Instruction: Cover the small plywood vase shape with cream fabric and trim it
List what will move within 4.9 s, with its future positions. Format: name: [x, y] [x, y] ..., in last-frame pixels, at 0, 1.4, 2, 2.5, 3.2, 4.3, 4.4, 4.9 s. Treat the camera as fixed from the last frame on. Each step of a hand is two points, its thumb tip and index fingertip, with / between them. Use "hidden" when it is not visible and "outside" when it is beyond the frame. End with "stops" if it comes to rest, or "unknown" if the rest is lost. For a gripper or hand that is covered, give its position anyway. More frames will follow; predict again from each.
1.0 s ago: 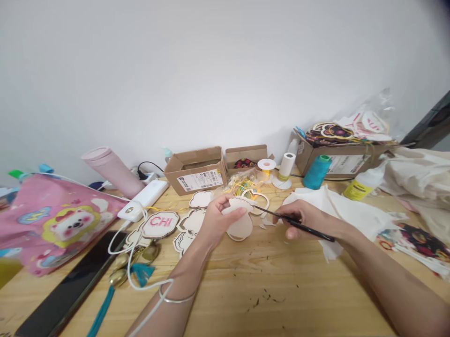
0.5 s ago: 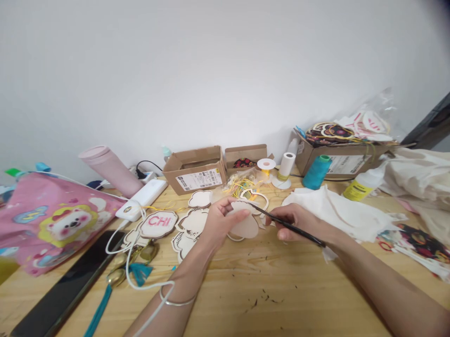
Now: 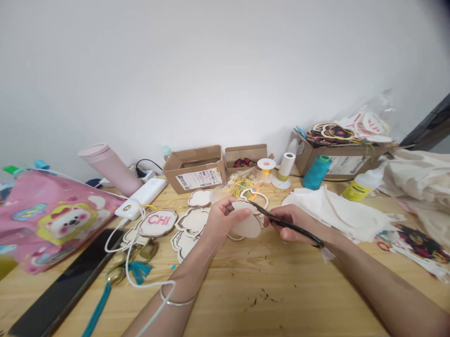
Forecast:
black scissors: [283, 224] [285, 223] [285, 223] [287, 222] [290, 223] [292, 224] [292, 224] [289, 222]
right hand: [281, 234]/[266, 230] [272, 228]/[273, 233] [272, 230]/[275, 232] [280, 233]/[273, 230] [278, 231]/[280, 233] [279, 231]/[287, 234] [279, 231]/[287, 234] [283, 238]/[276, 228]

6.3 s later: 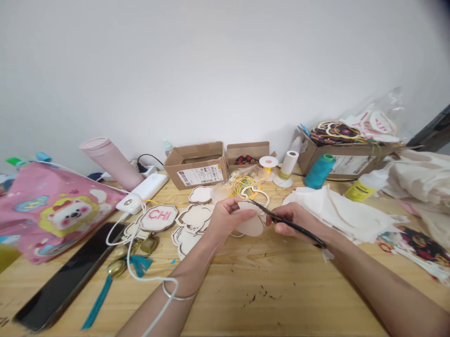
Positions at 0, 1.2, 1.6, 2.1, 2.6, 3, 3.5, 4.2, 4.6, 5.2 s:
fabric-covered plywood vase shape: [247, 219] [242, 218] [238, 216] [238, 218] [237, 219] [237, 219] [237, 220] [236, 218] [237, 216] [248, 220]
left hand: [256, 212]/[251, 204] [252, 209]/[246, 204] [249, 208]/[243, 200] [250, 213]/[244, 202] [249, 213]/[243, 203] [249, 214]/[244, 205] [250, 217]/[245, 207] [246, 212]/[241, 197] [248, 211]/[241, 197] [257, 214]/[249, 206]
right hand: [274, 229]/[271, 230] [280, 229]/[271, 230] [277, 230]/[273, 229] [277, 229]/[281, 232] [278, 229]/[284, 233] [279, 231]/[286, 234] [278, 231]/[288, 232] [284, 239]/[271, 228] [275, 232]/[272, 229] [273, 228]/[266, 231]

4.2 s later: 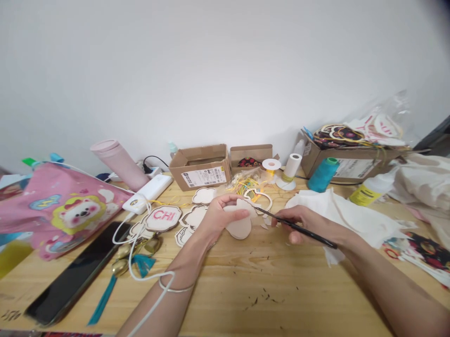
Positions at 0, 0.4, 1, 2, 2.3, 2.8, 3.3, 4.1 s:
fabric-covered plywood vase shape: [239, 219] [240, 218] [251, 222] [247, 222] [246, 223] stops
left hand: [249, 213]/[244, 199] [251, 213]/[244, 199] [260, 216]/[252, 208] [258, 212]/[254, 209] [257, 211]/[252, 208] [256, 211]/[252, 208] [255, 212]/[252, 208] [255, 218]/[253, 213]
right hand: [286, 241]/[274, 230] [278, 234]/[275, 232] [275, 230]/[268, 233] [274, 231]/[275, 233] [275, 232]/[276, 233] [276, 232]/[278, 234] [278, 232]/[286, 236] [282, 236]/[292, 239]

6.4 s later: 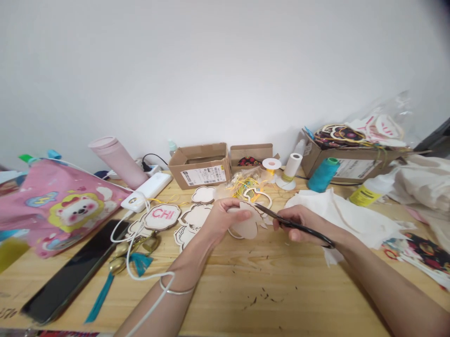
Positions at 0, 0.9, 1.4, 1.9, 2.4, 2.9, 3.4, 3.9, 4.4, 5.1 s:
fabric-covered plywood vase shape: [243, 220] [243, 219] [251, 223] [253, 224] [257, 225] [257, 225] [253, 225] [250, 225] [246, 221] [245, 222]
left hand: [250, 213]/[247, 208] [250, 211]/[244, 204] [260, 216]/[250, 211] [260, 215]/[250, 212] [264, 215]/[253, 213] [263, 214]/[253, 212] [262, 217]/[257, 213] [263, 219]/[258, 215] [257, 214]/[251, 209] [257, 214]/[252, 210]
right hand: [291, 236]/[279, 233] [281, 233]/[276, 237] [275, 228]/[273, 238] [281, 231]/[276, 239] [282, 230]/[287, 239] [279, 229]/[283, 237] [278, 233]/[274, 234] [278, 235]/[279, 236] [281, 233]/[277, 235] [282, 234]/[284, 236]

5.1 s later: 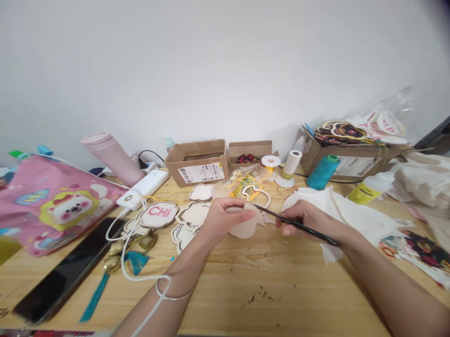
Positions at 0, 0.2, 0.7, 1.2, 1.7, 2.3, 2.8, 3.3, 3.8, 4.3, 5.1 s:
right hand: [280, 232]/[283, 235] [280, 233]/[282, 233] [281, 232]/[285, 234] [283, 234]/[288, 232] [288, 240]/[277, 232] [292, 238]/[277, 233] [303, 241]/[278, 235] [289, 241]/[276, 232] [279, 242]/[273, 229] [280, 237]/[274, 233] [275, 227]/[282, 228]

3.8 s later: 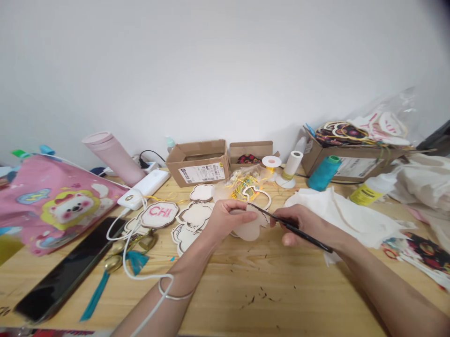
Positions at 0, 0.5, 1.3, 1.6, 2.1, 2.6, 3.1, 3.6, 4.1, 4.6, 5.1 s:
black scissors: [289, 226] [286, 226] [288, 225] [291, 216] [288, 226] [288, 227] [288, 223] [289, 207] [296, 204] [291, 204] [298, 204]
fabric-covered plywood vase shape: [247, 222] [249, 225] [248, 223] [248, 221] [251, 225] [252, 225] [250, 224] [250, 213] [262, 209] [272, 231] [263, 226]
left hand: [258, 215]/[255, 211] [260, 216]/[257, 213] [260, 216]/[255, 213] [258, 215]/[254, 211] [261, 217]/[256, 214] [263, 217]/[257, 216] [261, 216]/[256, 213] [257, 215]/[264, 217] [269, 227]/[275, 209] [271, 221]/[267, 214] [261, 213]/[258, 205]
right hand: [280, 243]/[274, 230] [280, 238]/[274, 234] [276, 227]/[282, 229] [289, 226]/[277, 222] [280, 235]/[273, 232] [275, 235]/[278, 234] [274, 229]/[277, 228] [281, 206]/[274, 212] [277, 208]/[277, 201] [271, 212]/[272, 200] [276, 207]/[276, 196]

